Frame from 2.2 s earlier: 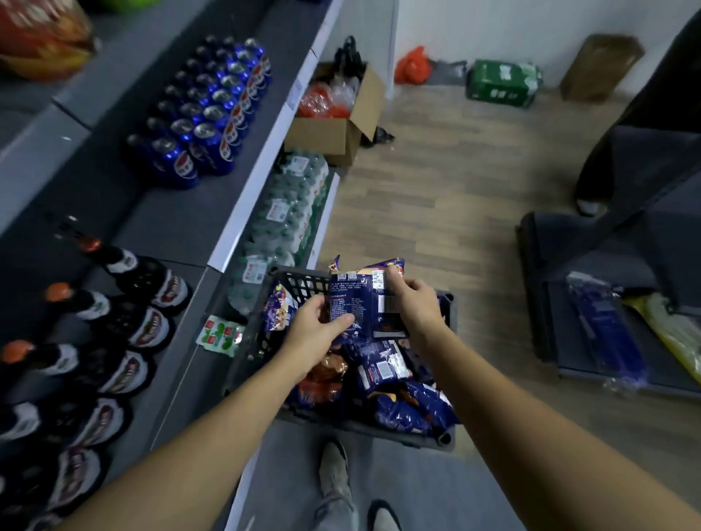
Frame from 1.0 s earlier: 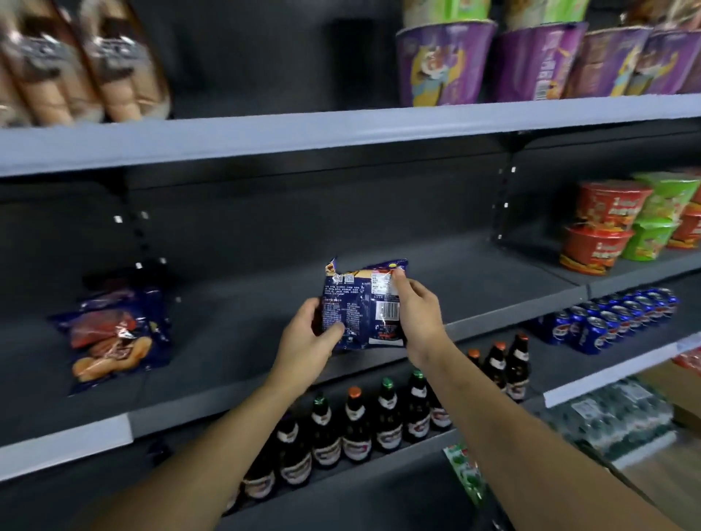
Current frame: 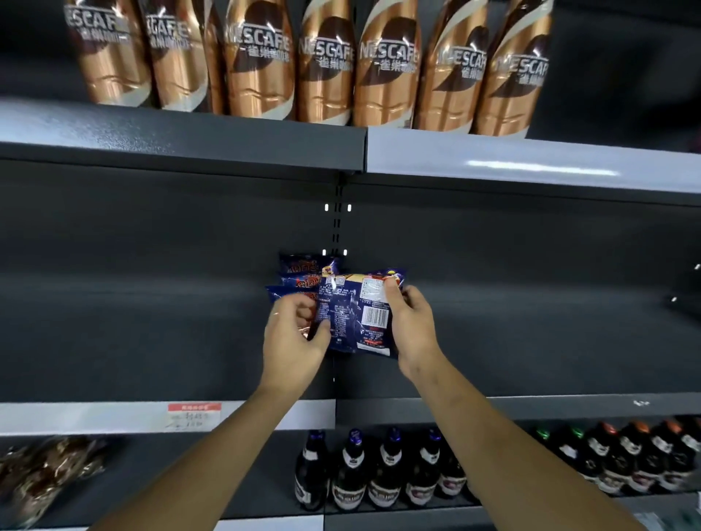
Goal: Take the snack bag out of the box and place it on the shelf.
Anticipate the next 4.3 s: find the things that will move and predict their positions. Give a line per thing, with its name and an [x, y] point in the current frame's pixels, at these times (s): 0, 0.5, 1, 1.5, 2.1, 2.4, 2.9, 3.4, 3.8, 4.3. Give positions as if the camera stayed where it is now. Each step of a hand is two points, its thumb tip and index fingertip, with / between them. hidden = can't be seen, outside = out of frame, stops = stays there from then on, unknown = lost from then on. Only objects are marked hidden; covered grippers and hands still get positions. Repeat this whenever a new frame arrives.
blue snack bag: [359, 313] [354, 286] [334, 316] [307, 350] [314, 353] stops
left hand: [326, 321]/[316, 303] [373, 303]/[359, 283] [331, 322]/[318, 303] [290, 349]/[279, 336] [267, 324]/[260, 323] [334, 325]/[336, 330] [572, 395]/[575, 401] outside outside outside
right hand: [384, 279]/[378, 295] [401, 272]/[374, 285] [362, 307]/[363, 297] [335, 338]/[336, 331] [352, 325]/[357, 319] [406, 312]/[401, 314] [666, 355]/[671, 359] outside outside outside

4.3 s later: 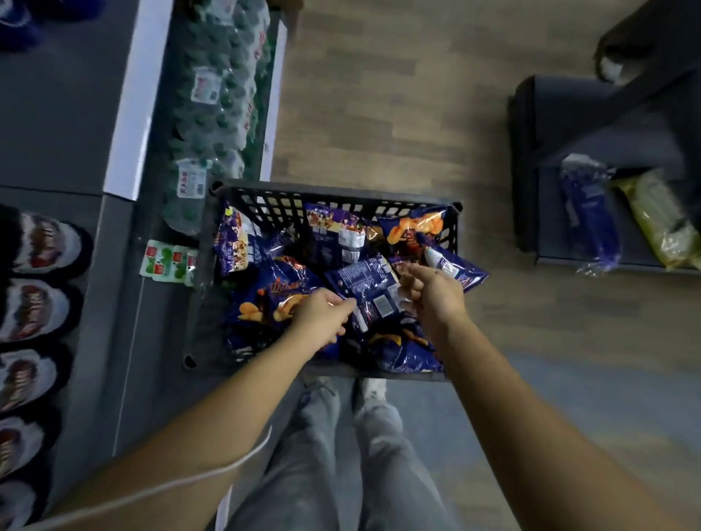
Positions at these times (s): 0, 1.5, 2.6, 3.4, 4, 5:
blue snack bag: [369, 291] [98, 318] hidden hidden hidden hidden
left hand: [354, 299]/[347, 309] [112, 389]/[54, 294] unknown
right hand: [411, 272]/[410, 269] [180, 127]/[168, 147] unknown

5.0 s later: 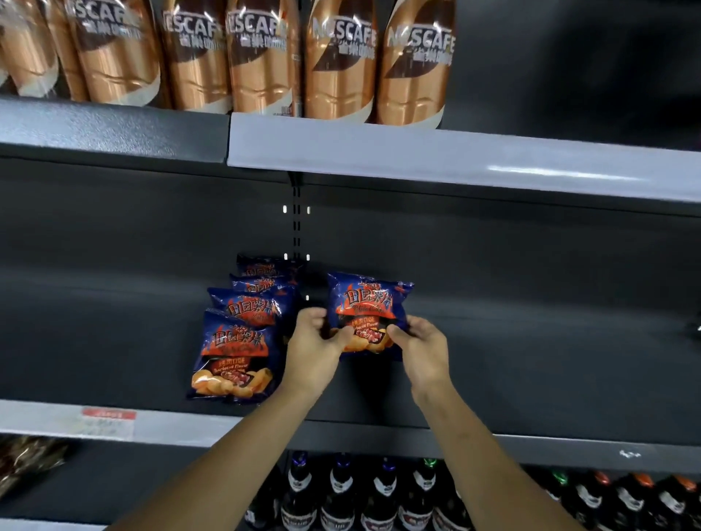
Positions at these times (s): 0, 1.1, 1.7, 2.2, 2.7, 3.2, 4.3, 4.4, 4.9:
blue snack bag: [367, 314] [342, 293] stops
left hand: [351, 326]/[327, 308] [352, 319]/[350, 314] [617, 428]/[617, 436] outside outside outside outside outside outside
right hand: [391, 327]/[393, 319] [388, 297]/[386, 293] [662, 368]/[667, 365] outside outside outside outside outside outside

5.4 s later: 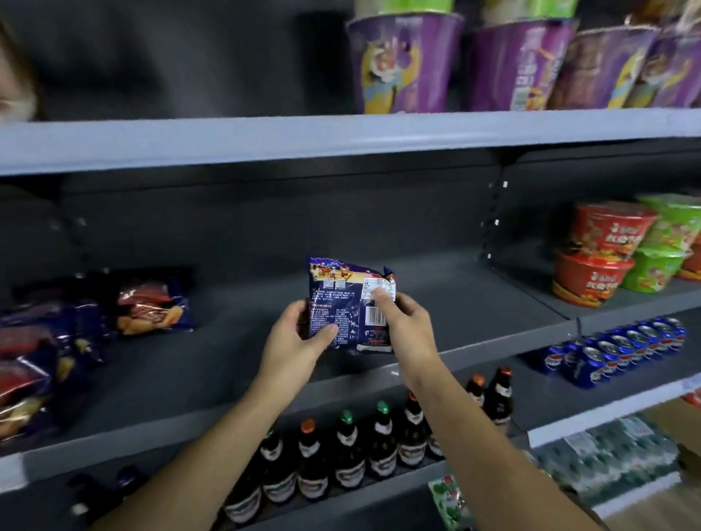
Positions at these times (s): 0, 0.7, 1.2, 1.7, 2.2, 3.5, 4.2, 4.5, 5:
blue snack bag: [350, 307] [226, 303] [224, 309] [217, 311] [194, 320] [164, 322] hidden hidden hidden
left hand: [335, 328]/[327, 307] [196, 318]/[184, 302] [189, 323]/[188, 303] [166, 325]/[162, 306] [130, 339]/[113, 327] [156, 343]/[152, 335] [474, 401]/[474, 406] [640, 529]/outside outside
right hand: [375, 292]/[369, 297] [211, 291]/[223, 294] [237, 291]/[239, 286] [221, 297]/[217, 297] [194, 319]/[187, 307] [194, 286]/[188, 281] [530, 335]/[529, 334] outside outside

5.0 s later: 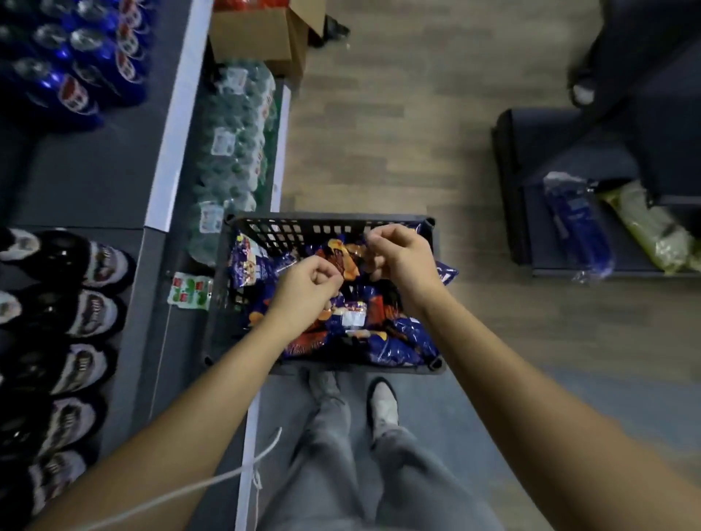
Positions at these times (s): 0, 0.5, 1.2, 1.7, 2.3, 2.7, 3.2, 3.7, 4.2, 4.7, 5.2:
blue snack bag: [309, 334] [300, 326] [300, 310] [214, 291] hidden hidden hidden hidden hidden hidden hidden
left hand: [338, 279]/[337, 282] [288, 305]/[267, 310] [287, 318]/[279, 305] [186, 307]/[165, 281] unknown
right hand: [369, 241]/[368, 243] [320, 297]/[330, 295] [311, 293]/[327, 283] [234, 251]/[241, 224] unknown

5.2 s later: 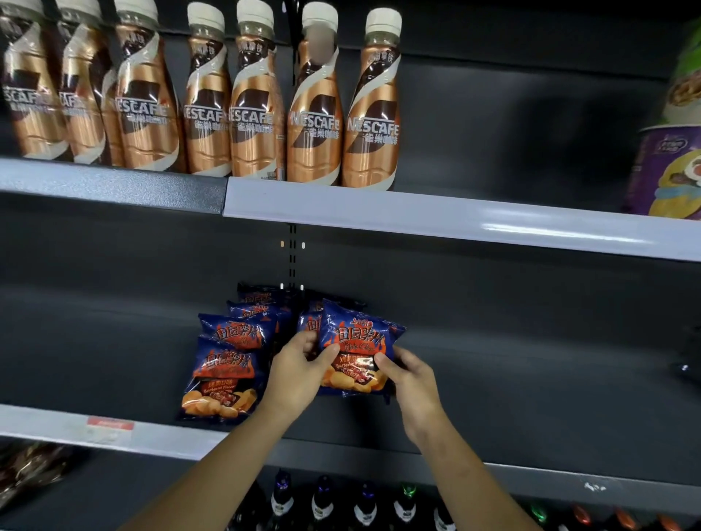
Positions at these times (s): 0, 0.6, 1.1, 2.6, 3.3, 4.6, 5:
blue snack bag: [357, 351] [320, 353] [325, 357] hidden hidden hidden hidden
left hand: [334, 344]/[324, 335] [302, 372]/[302, 350] [311, 367]/[301, 338] outside outside outside outside
right hand: [375, 358]/[375, 347] [341, 369]/[342, 356] [360, 366]/[368, 356] outside outside outside outside

